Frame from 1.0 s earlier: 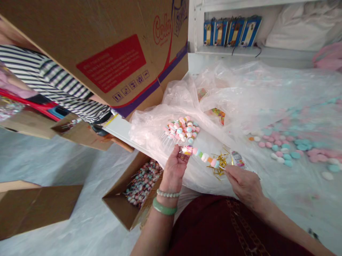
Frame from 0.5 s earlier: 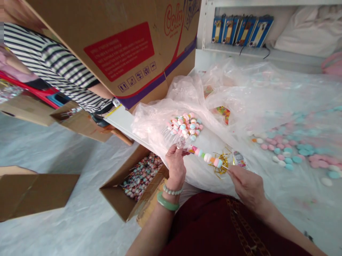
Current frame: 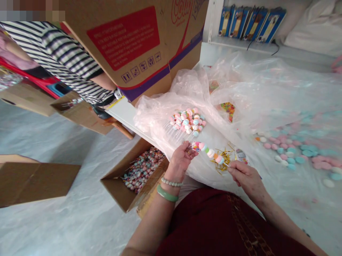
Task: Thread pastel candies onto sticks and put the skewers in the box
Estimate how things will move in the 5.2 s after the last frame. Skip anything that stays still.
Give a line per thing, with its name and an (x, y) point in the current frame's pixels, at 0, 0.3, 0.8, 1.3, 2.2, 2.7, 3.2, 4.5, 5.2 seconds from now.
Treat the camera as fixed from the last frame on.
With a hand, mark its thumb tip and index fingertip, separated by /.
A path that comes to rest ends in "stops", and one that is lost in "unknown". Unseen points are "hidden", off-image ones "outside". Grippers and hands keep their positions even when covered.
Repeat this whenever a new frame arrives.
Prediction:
pastel candy skewer: (209, 153) (210, 154) (210, 153) (209, 157) (209, 156) (207, 149) (204, 147) (200, 147) (199, 147)
clear printed candy wrapper: (192, 147) (192, 148) (192, 147) (194, 151) (198, 149) (199, 142) (197, 140) (193, 141) (190, 142)
left hand: (188, 143)/(190, 144) (189, 145)/(191, 145) (187, 144)/(190, 145) (193, 141)/(194, 143) (200, 144)/(202, 147) (203, 145)/(205, 147) (194, 137)/(201, 139) (192, 133)/(197, 138) (189, 135)/(195, 139)
right hand: (229, 169)/(231, 176) (229, 169)/(231, 176) (230, 168)/(229, 174) (230, 169)/(228, 172) (225, 169)/(227, 174) (218, 166)/(222, 172) (219, 164)/(221, 170) (216, 162)/(215, 164) (214, 157)/(215, 161)

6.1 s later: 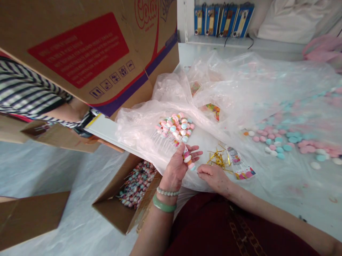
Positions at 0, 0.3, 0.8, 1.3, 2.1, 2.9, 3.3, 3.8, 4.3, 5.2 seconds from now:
pastel candy skewer: (188, 158) (187, 156) (187, 158) (190, 155) (188, 155) (191, 155) (190, 153) (190, 151) stops
left hand: (183, 142)/(189, 151) (180, 144)/(182, 143) (176, 142)/(183, 144) (183, 143)/(190, 148) (177, 142)/(180, 139) (180, 142)/(184, 142) (183, 143)/(186, 143) (185, 143)/(186, 142) (181, 142)/(187, 139) (180, 141)/(183, 139)
right hand: (200, 175)/(200, 179) (202, 168)/(204, 174) (201, 169)/(201, 173) (201, 167)/(203, 170) (202, 166)/(202, 167) (206, 164)/(211, 164) (202, 165)/(206, 167) (204, 160)/(203, 164) stops

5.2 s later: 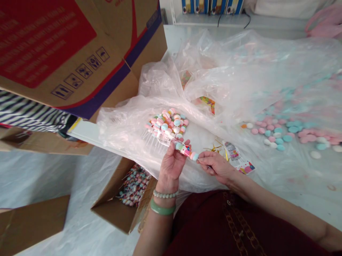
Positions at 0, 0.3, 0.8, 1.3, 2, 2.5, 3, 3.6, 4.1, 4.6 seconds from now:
pastel candy skewer: (186, 151) (186, 149) (185, 152) (184, 151) (186, 150) (190, 149) (183, 147) (178, 154) (172, 158) (178, 153)
clear printed candy wrapper: (182, 148) (183, 148) (180, 149) (180, 149) (183, 149) (189, 149) (183, 147) (178, 154) (173, 157) (178, 153)
left hand: (173, 141)/(176, 139) (179, 142)/(179, 140) (168, 140)/(174, 136) (165, 140)/(170, 140) (170, 138)/(176, 138) (181, 140)/(186, 140) (177, 140)/(180, 141) (167, 143)/(173, 144) (160, 147)/(164, 146) (169, 144)/(174, 144)
right hand: (199, 161)/(200, 163) (198, 160)/(200, 162) (198, 161)/(199, 164) (199, 161)/(198, 163) (199, 161)/(198, 163) (200, 157)/(202, 161) (202, 160)/(204, 164) (198, 169)/(200, 170) (200, 175)/(201, 174) (197, 166)/(199, 168)

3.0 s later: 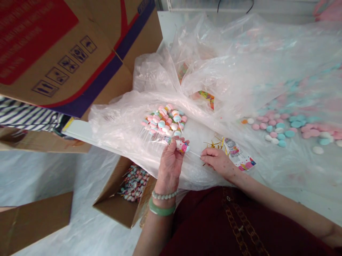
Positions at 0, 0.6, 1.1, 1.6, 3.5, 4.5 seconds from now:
pastel candy skewer: (181, 146) (175, 153) (169, 157) (175, 152) (197, 152) (187, 137)
clear printed candy wrapper: (181, 146) (175, 153) (170, 156) (175, 152) (197, 152) (187, 137)
left hand: (174, 138)/(177, 139) (164, 142)/(170, 143) (156, 146)/(160, 145) (166, 143)/(171, 143) (204, 168)/(205, 179) (193, 153)/(195, 157)
right hand: (200, 159)/(202, 162) (197, 168)/(199, 170) (198, 174)/(199, 174) (195, 165)/(198, 167) unknown

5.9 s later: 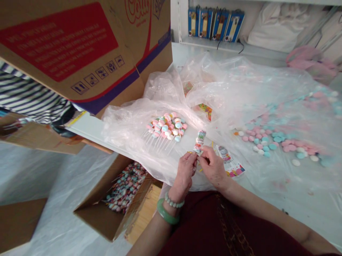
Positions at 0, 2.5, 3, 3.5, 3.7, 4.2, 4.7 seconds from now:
clear printed candy wrapper: (227, 159) (224, 162) (233, 158) (222, 159) (201, 160) (167, 159) (168, 156)
right hand: (201, 157)/(197, 150) (231, 161)/(230, 161) (244, 158)/(243, 162) (220, 156)/(221, 158) (201, 160)/(203, 157) (181, 135)/(181, 139) (192, 148)/(192, 148)

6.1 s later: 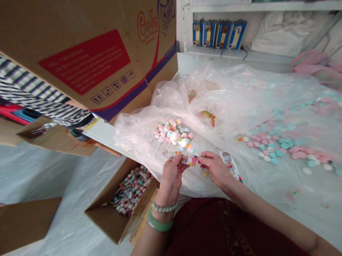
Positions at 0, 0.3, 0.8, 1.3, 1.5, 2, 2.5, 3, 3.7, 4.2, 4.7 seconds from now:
clear printed candy wrapper: (187, 159) (168, 154) (169, 153) (168, 154) (169, 154) (170, 154) (170, 154) (173, 155) (173, 159) (176, 158) (178, 156)
pastel candy skewer: (183, 142) (191, 153) (190, 154) (191, 156) (190, 157) (192, 156) (191, 157) (193, 158) (187, 166) (188, 162) (190, 160)
left hand: (181, 152)/(181, 156) (163, 152)/(164, 153) (163, 153)/(165, 153) (162, 152)/(163, 153) (164, 153)/(165, 153) (166, 152)/(167, 152) (168, 151)/(168, 152) (169, 151)/(170, 152) (172, 151)/(174, 152) (173, 151)/(175, 153) (177, 152)/(176, 153)
right hand: (200, 159)/(201, 162) (213, 166)/(214, 170) (217, 169)/(213, 169) (219, 168)/(215, 168) (218, 168)/(214, 168) (221, 169)/(215, 167) (218, 167)/(215, 168) (216, 169)/(216, 172) (210, 171)/(211, 175) stops

